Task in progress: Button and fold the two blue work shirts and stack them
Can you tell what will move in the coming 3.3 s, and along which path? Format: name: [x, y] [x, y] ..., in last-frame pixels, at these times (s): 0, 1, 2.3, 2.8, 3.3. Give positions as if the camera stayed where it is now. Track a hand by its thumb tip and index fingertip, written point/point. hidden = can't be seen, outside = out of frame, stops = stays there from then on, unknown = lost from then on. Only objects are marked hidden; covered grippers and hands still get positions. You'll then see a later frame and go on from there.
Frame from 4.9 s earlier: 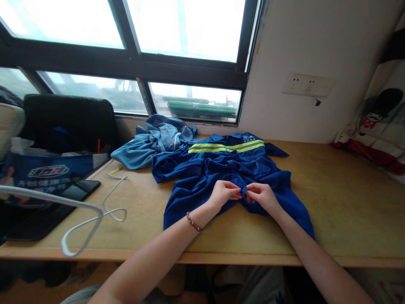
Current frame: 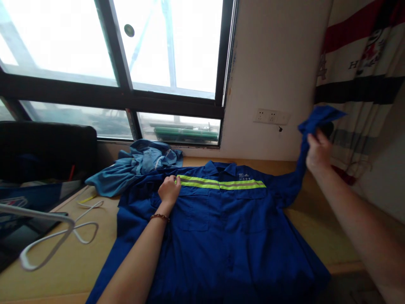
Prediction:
dark blue work shirt with reflective stripe: [218, 221] [206, 232] [217, 225] [220, 223] [224, 227]
left hand: [181, 176]/[178, 177] [195, 196]/[198, 191] [182, 184]/[180, 179] [189, 187]/[187, 180] [174, 201]/[170, 188]

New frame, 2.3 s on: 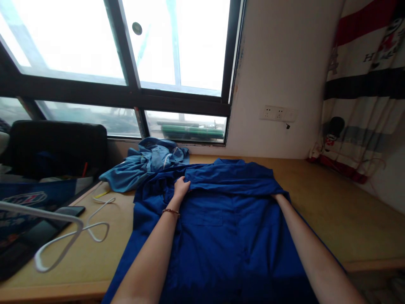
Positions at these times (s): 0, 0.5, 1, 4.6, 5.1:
dark blue work shirt with reflective stripe: [227, 221] [230, 220] [234, 224] [239, 214] [238, 202]
left hand: [191, 181]/[189, 176] [199, 184]/[196, 177] [186, 197]/[181, 185] [199, 173]/[195, 172] [198, 160]/[197, 159]

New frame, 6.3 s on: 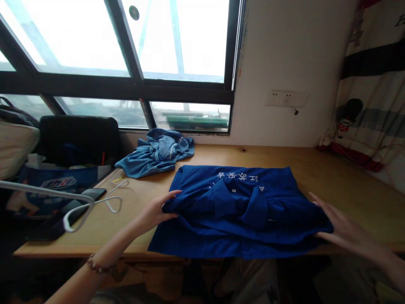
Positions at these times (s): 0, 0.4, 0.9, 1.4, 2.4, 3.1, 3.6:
dark blue work shirt with reflective stripe: [239, 207] [238, 213] [240, 214] [236, 214] [244, 200] [237, 208] [275, 206]
left hand: [176, 214]/[181, 194] [169, 237]/[173, 232] [179, 245]/[177, 248] [234, 229]/[234, 206] [190, 203]/[192, 190] [203, 185]/[202, 176] [205, 189]/[205, 179]
right hand: [318, 228]/[313, 198] [324, 246]/[319, 241] [290, 233]/[290, 230] [242, 232]/[235, 207] [306, 232]/[302, 215] [230, 238]/[230, 210] [267, 231]/[268, 210]

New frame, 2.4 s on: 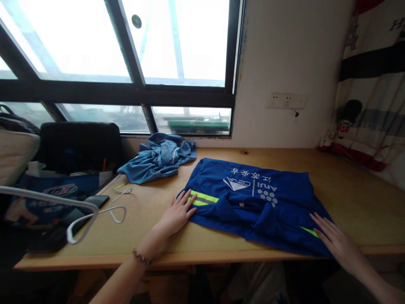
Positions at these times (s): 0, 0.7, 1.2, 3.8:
dark blue work shirt with reflective stripe: [252, 203] [248, 212] [284, 208] [320, 189]
left hand: [196, 208]/[197, 194] [208, 189]/[207, 179] [211, 193]/[210, 183] [212, 195]/[211, 186]
right hand: [315, 234]/[310, 216] [240, 243]/[238, 214] [276, 234]/[275, 212] [245, 181]/[242, 174]

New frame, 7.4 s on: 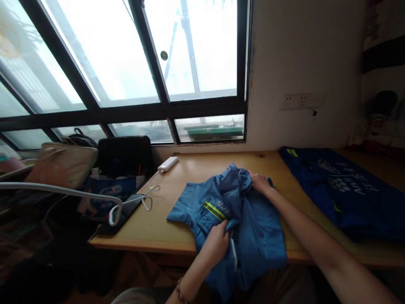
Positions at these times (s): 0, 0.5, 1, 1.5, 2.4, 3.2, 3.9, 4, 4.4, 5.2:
light blue short-sleeved work shirt: [234, 221] [242, 215] [240, 218] [234, 219] [232, 219] [237, 220] [239, 216] [243, 215] [243, 209] [241, 210]
left hand: [228, 230]/[234, 222] [200, 187]/[203, 191] [213, 177]/[213, 176] [220, 216]/[220, 207] [216, 183]/[207, 173] [220, 187]/[216, 182] [225, 179]/[229, 169] [233, 180]/[232, 172] [233, 172]/[228, 170] [236, 185]/[234, 184]
right hand: [252, 181]/[248, 173] [323, 166]/[321, 173] [329, 233]/[317, 222] [238, 189]/[241, 189] [234, 183]/[233, 176] [277, 185]/[276, 181] [236, 183]/[239, 177] [239, 178]/[241, 174] [242, 181]/[242, 182] [241, 186]/[242, 185]

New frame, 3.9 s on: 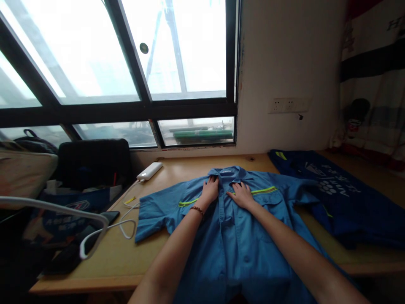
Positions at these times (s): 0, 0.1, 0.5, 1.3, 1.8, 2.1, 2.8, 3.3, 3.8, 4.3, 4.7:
light blue short-sleeved work shirt: [233, 232] [237, 230] [236, 224] [235, 227] [234, 226] [233, 226] [233, 226] [233, 226] [233, 225] stops
left hand: [216, 188]/[220, 177] [224, 189]/[223, 179] [225, 180]/[219, 177] [228, 195]/[226, 194] [227, 190]/[226, 190] [225, 190]/[225, 190] [229, 188]/[228, 191] [226, 190]/[221, 187] [225, 186]/[219, 185] [227, 189]/[221, 185] [227, 189]/[223, 185]
right hand: [228, 192]/[232, 185] [231, 186]/[233, 181] [235, 189]/[235, 190] [233, 195]/[234, 194] [234, 190]/[230, 189] [233, 191]/[229, 190] [229, 191]/[230, 193] [227, 193]/[226, 190] [228, 190]/[225, 185] [230, 190]/[225, 185] [229, 198]/[228, 198]

